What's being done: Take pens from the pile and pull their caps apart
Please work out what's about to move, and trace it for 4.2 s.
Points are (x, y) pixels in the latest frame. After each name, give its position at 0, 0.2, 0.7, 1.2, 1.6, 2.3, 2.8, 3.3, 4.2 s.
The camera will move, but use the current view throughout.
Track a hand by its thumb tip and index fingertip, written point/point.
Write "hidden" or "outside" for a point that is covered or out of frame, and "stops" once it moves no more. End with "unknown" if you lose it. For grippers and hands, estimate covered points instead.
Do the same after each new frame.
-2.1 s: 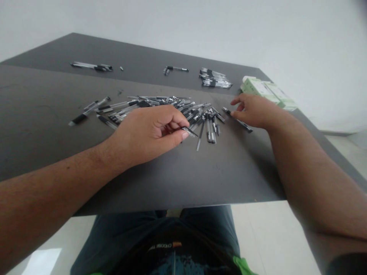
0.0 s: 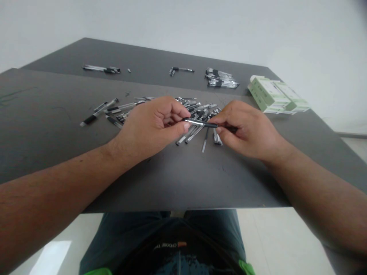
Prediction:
clear pen cap with black clip: (194, 121) (193, 125) (195, 127) (195, 128) (190, 126) (183, 117) (184, 120) (184, 115) (179, 105)
clear pen with black grip: (217, 126) (215, 128) (214, 129) (213, 130) (211, 130) (209, 122) (208, 124) (209, 121) (206, 106)
left hand: (188, 128)/(187, 119) (189, 131)/(189, 125) (190, 132)/(191, 129) (186, 130)/(188, 134) (189, 130)/(197, 128) (184, 123)/(189, 118) (185, 122)/(186, 125) (182, 121)/(185, 117) (175, 103)/(172, 115)
right hand: (218, 130)/(205, 128) (215, 131)/(204, 130) (213, 132)/(204, 131) (213, 131)/(203, 133) (213, 131)/(204, 131) (213, 124)/(210, 129) (212, 125)/(212, 131) (215, 120)/(214, 130) (225, 104)/(222, 106)

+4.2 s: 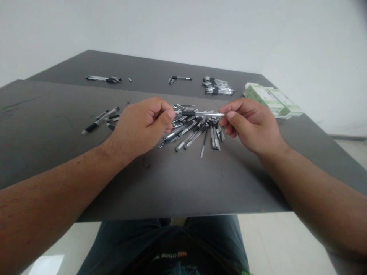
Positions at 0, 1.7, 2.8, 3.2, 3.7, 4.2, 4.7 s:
left hand: (174, 111)/(171, 122) (175, 125)/(182, 111) (177, 128)/(184, 120) (177, 129)/(183, 119) (178, 134)/(184, 129) (182, 136)/(189, 134) (183, 140)/(189, 140)

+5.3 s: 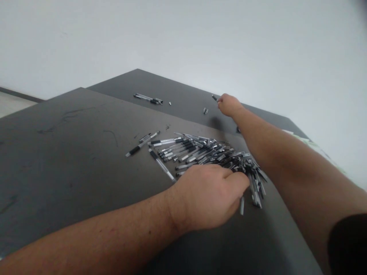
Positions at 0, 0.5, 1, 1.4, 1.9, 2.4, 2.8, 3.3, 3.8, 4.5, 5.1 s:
clear pen barrel with black grip: (219, 101) (209, 103) (211, 106) (214, 108) (230, 129) (257, 138) (287, 155) (284, 153) (284, 151) (278, 150) (276, 151)
left hand: (235, 191)/(237, 191) (236, 192)/(237, 191) (237, 196)/(238, 194) (236, 194)/(237, 192) (237, 196)/(238, 193) (232, 192)/(233, 192) (230, 191)/(229, 192) (231, 192)/(224, 189) (249, 188)/(236, 183) (237, 179)/(232, 171) (238, 181)/(232, 172)
right hand: (217, 104)/(218, 104) (202, 106)/(209, 105) unknown

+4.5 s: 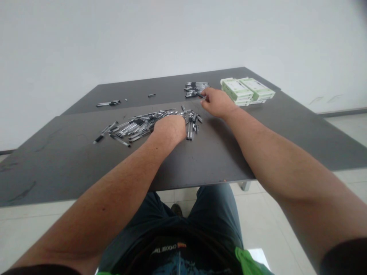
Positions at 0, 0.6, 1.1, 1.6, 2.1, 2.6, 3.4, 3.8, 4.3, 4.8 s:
clear pen barrel with black grip: (205, 98) (204, 99) (203, 100) (204, 100) (205, 101) (204, 100) (184, 107) (183, 113) (182, 115) (182, 116)
thin ink refill: hidden hidden (176, 142) (169, 159) (164, 155) (138, 83) (132, 93) (144, 95) (140, 105) (144, 109)
left hand: (179, 132)/(180, 129) (179, 132)/(180, 130) (167, 147)/(166, 148) (156, 161)/(156, 165) (153, 159)/(155, 161) (140, 102)/(148, 99) (144, 104)/(147, 103) (150, 105)/(152, 111) (148, 105)/(142, 102) (145, 102)/(145, 104)
right hand: (202, 102)/(199, 96) (201, 104)/(199, 98) (201, 105)/(198, 99) (202, 106)/(199, 100) (202, 106)/(200, 102) (200, 105)/(198, 100) (180, 110)/(181, 111) (179, 115)/(179, 118) (179, 116)/(177, 118) (179, 117)/(176, 119)

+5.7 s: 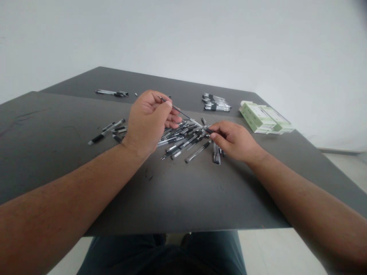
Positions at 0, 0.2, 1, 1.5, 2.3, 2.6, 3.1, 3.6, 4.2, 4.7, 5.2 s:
clear pen barrel with black grip: (214, 133) (214, 133) (211, 135) (211, 136) (210, 138) (209, 138) (219, 124) (223, 121) (228, 112) stops
thin ink refill: (181, 112) (182, 113) (194, 131) (195, 132) (196, 135) (196, 136) (207, 115) (213, 112) (220, 105) (221, 101) (220, 99)
left hand: (174, 102)/(168, 103) (175, 103)/(170, 104) (195, 139)/(198, 130) (191, 135)/(190, 135) (190, 138)/(191, 138) (191, 138)/(191, 139) (178, 126)/(179, 124) (178, 130)/(182, 128) (204, 127)/(205, 128) (208, 126)/(209, 129) (204, 131)/(204, 133)
right hand: (212, 135)/(207, 135) (211, 135)/(206, 136) (209, 139)/(203, 136) (210, 140)/(205, 139) (208, 141)/(204, 140) (207, 141)/(204, 141) (212, 126)/(216, 127) (217, 121)/(219, 124) (224, 114)/(225, 115) stops

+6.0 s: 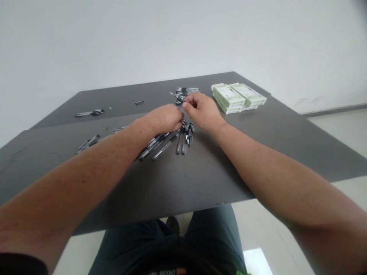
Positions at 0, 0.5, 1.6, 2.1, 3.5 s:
clear pen barrel with black grip: (185, 102) (181, 110) (173, 133) (171, 136) (170, 140)
thin ink refill: (174, 95) (168, 103) (161, 134) hidden hidden
small silver pen tip: hidden (156, 134) (152, 136) (155, 139) (158, 142)
left hand: (178, 123)/(177, 126) (153, 137)/(153, 136) (148, 138)/(153, 136) (152, 141)/(156, 139) (154, 143)/(158, 142)
right hand: (185, 105)/(184, 105) (179, 112)/(180, 112) (173, 136)/(172, 137) (170, 140)/(169, 139) (168, 142)/(170, 142)

